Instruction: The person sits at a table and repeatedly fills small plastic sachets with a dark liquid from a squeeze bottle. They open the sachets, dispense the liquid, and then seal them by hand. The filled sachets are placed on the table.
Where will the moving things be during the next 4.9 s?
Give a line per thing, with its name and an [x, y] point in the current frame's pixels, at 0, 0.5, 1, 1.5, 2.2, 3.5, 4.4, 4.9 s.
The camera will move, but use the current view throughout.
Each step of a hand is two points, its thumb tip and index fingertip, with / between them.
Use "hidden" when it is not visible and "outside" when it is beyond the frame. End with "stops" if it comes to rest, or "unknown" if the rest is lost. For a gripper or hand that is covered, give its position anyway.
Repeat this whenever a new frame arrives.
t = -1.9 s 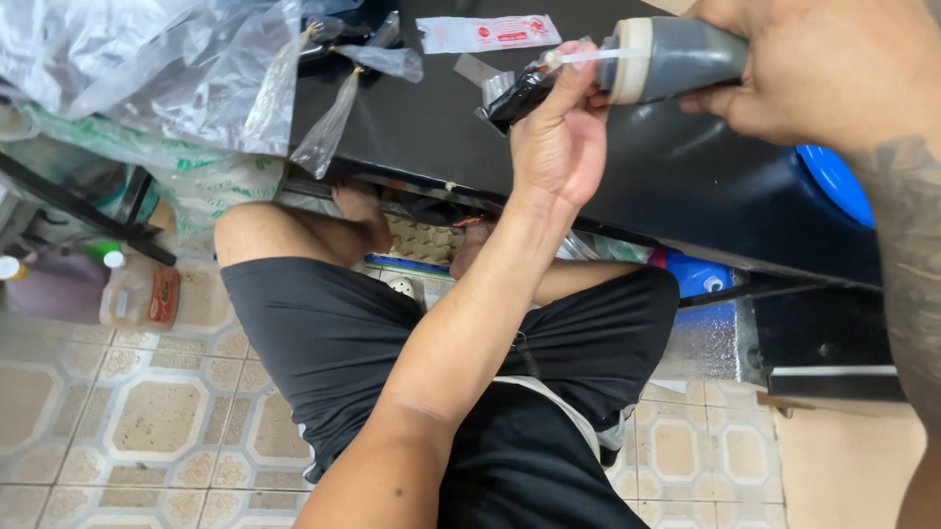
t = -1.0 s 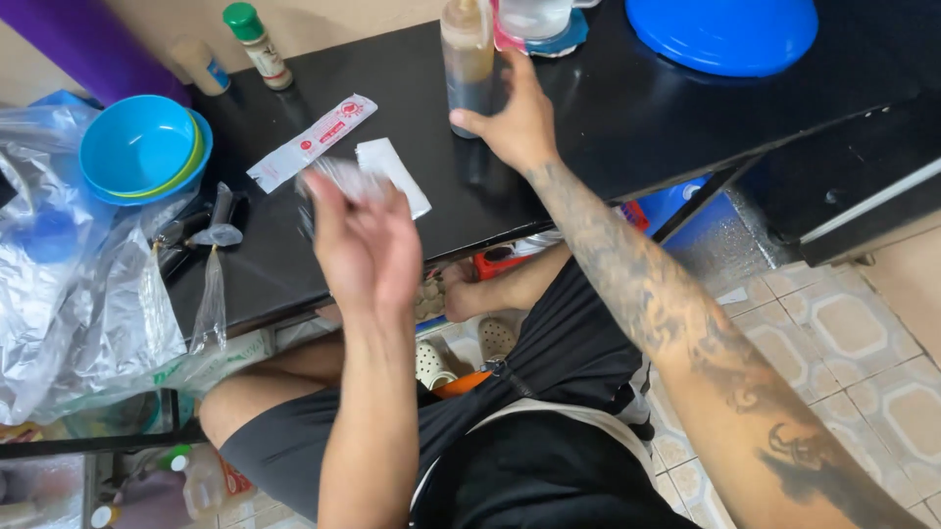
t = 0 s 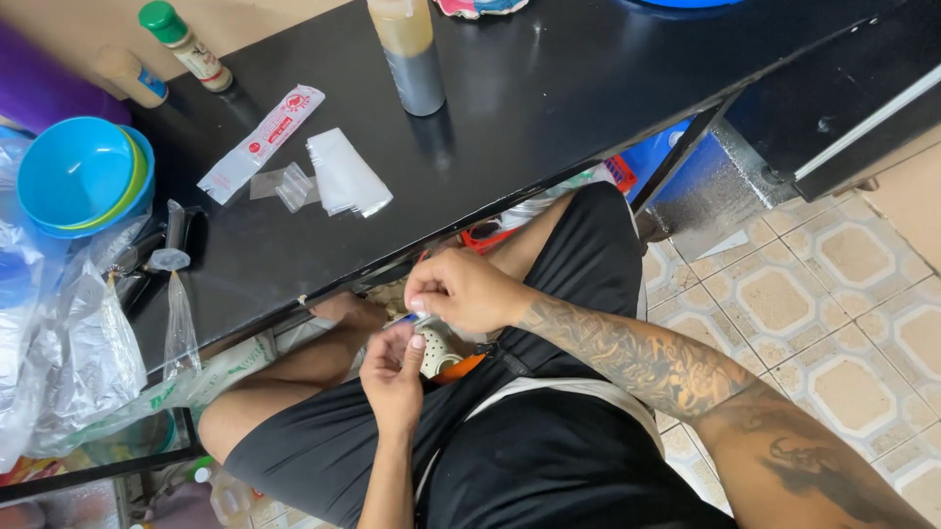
plastic sachet of dark liquid: [416, 319] [436, 313] [409, 270] [374, 265] [368, 272] [369, 281] [503, 411] [483, 369]
left hand: [420, 333]/[410, 326] [427, 321]/[449, 343] [415, 297]/[440, 322] [369, 265]/[402, 290] [364, 279]/[396, 297] [378, 296]/[405, 322] [517, 438]/[503, 435] [484, 428]/[483, 424]
right hand: [410, 302]/[412, 307] [424, 279]/[430, 291] [448, 211]/[434, 174] [433, 293]/[427, 272] [433, 283]/[420, 278] [430, 309]/[427, 314] [503, 385]/[524, 390] [479, 348]/[491, 353]

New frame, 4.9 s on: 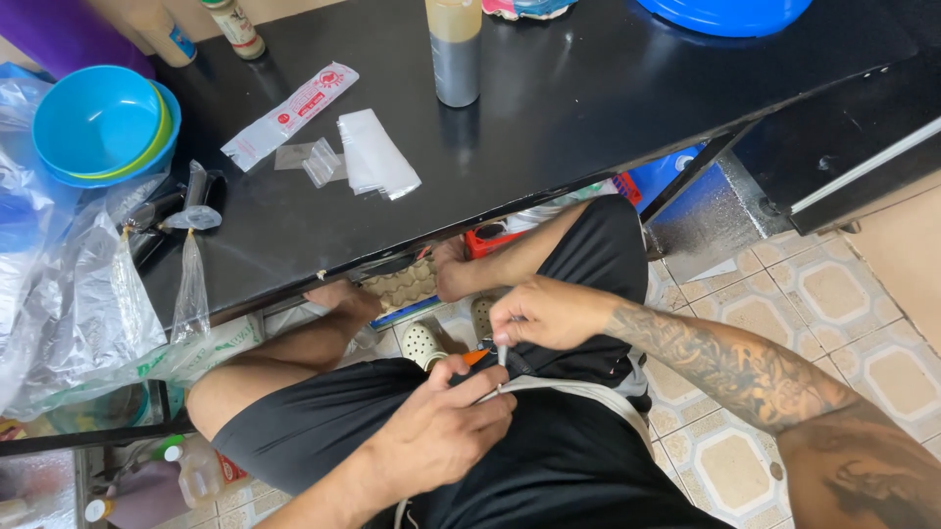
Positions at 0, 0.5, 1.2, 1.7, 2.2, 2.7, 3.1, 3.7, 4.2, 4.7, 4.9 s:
plastic sachet of dark liquid: [501, 360] [454, 287] [461, 290] [453, 287] [459, 296] [461, 305] [472, 334] [440, 342] [317, 285] [161, 212] [114, 225]
left hand: [502, 417]/[499, 413] [455, 310]/[452, 316] [442, 294]/[462, 282] [455, 299]/[465, 287] [463, 304]/[463, 301] [455, 303]/[450, 288] [449, 298]/[449, 289] [413, 302]/[400, 294] [328, 328]/[320, 314] [246, 384]/[252, 374] [249, 359]/[256, 350]
right hand: [497, 340]/[508, 346] [454, 292]/[459, 309] [475, 308]/[472, 296] [468, 295]/[463, 292] [469, 304]/[466, 302] [471, 303]/[454, 300] [469, 319]/[455, 325] [461, 354]/[465, 365] [414, 344]/[410, 351] [134, 162]/[112, 162] [143, 211]/[102, 183]

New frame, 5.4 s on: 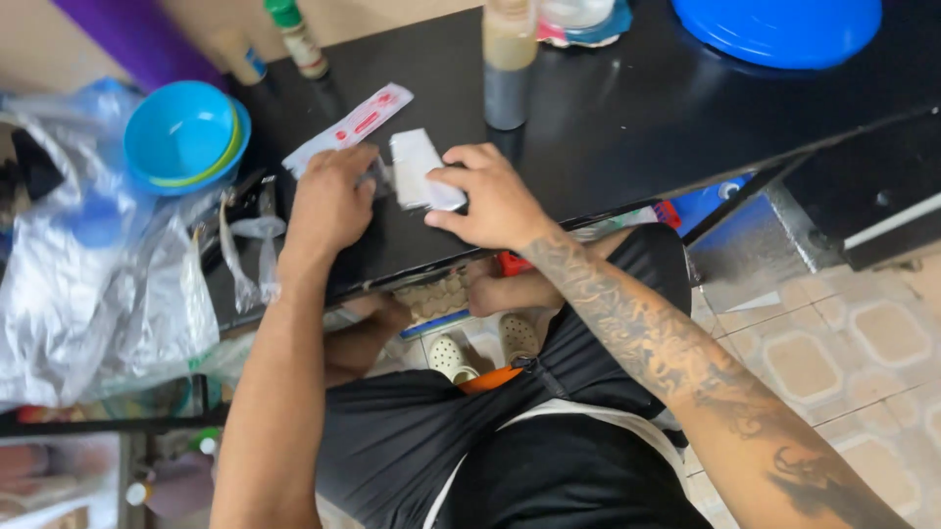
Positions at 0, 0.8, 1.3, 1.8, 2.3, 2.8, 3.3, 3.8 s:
empty clear plastic sachet: [381, 175] [362, 174] [345, 165] [327, 153] [327, 187] [437, 251] [477, 289] [528, 269]
left hand: [371, 184]/[377, 154] [354, 173]/[335, 163] [286, 159]/[285, 144] [248, 121]/[263, 147] [290, 90]/[268, 169] [461, 214]/[428, 239] [480, 270]/[463, 288] [530, 261]/[540, 231]
right hand: [428, 218]/[428, 178] [438, 215]/[439, 185] [440, 214]/[441, 183] [438, 216]/[442, 183] [437, 216]/[443, 158] [454, 244]/[459, 264] [490, 295]/[493, 283] [545, 271]/[549, 268]

